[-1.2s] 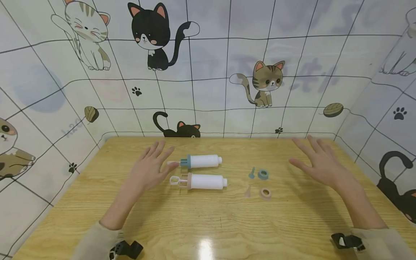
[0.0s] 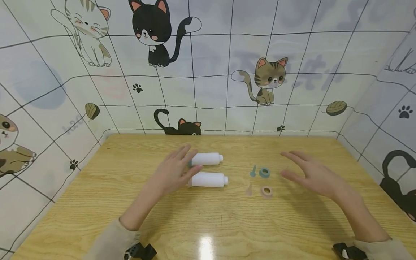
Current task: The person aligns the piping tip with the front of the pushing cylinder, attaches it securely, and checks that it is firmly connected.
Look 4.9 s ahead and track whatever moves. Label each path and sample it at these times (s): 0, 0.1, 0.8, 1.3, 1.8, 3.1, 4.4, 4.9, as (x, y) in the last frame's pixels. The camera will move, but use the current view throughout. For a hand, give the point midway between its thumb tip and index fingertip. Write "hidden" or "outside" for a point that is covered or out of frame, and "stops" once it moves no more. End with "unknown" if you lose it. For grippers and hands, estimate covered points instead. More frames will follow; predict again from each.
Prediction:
long pink piping tip: (250, 190) (250, 190) (250, 190) (250, 190) (250, 190) (250, 188) (241, 180) (239, 173)
pink screw ring: (267, 191) (267, 191) (267, 191) (267, 191) (267, 191) (271, 184) (266, 173) (263, 170)
left hand: (201, 160) (204, 160) (220, 165) (233, 173) (243, 179) (255, 189) (251, 182) (245, 176)
right hand: (284, 163) (283, 164) (277, 177) (270, 188) (268, 194) (272, 185) (272, 175) (268, 171)

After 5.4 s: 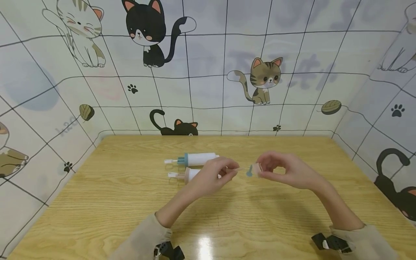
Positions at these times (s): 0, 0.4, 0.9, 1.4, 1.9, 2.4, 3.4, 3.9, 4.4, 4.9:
long pink piping tip: (235, 170) (239, 171) (239, 172) (242, 173) (245, 172) (251, 169) (252, 170) (253, 173) stops
pink screw ring: (257, 170) (254, 170) (251, 171) (250, 171) (249, 172) (249, 170) (245, 171) (243, 173) stops
right hand: (262, 170) (260, 171) (257, 173) (256, 174) (255, 174) (255, 172) (251, 175) (249, 176) stops

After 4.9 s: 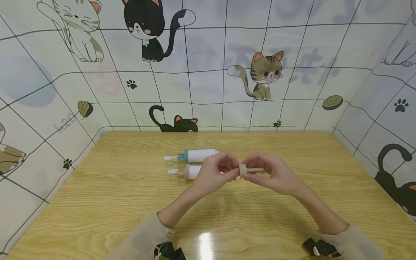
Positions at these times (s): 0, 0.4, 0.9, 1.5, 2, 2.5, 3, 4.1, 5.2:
white piping cylinder with pink collar: (195, 172) (195, 172) (195, 172) (195, 172) (195, 172) (195, 172) (195, 172) (203, 174) (203, 166)
pink screw ring: (242, 170) (244, 168) (245, 167) (248, 164) stops
left hand: (242, 170) (243, 170) (242, 168) (239, 168) (229, 169) (219, 170) (213, 170) (208, 177) (211, 170)
right hand: (247, 174) (248, 172) (250, 169) (253, 167) (253, 166) stops

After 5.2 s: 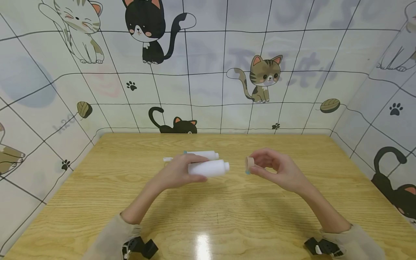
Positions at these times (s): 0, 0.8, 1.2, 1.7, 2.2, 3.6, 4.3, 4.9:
white piping cylinder with pink collar: (205, 169) (207, 169) (210, 169) (211, 173) (213, 174) (213, 174) (214, 176) (211, 177)
pink screw ring: (250, 164) (248, 166) (247, 167) (245, 168) (243, 171) stops
left hand: (211, 172) (214, 172) (216, 173) (219, 175) (219, 176) stops
right hand: (254, 165) (252, 167) (252, 169) (250, 171) (248, 173) stops

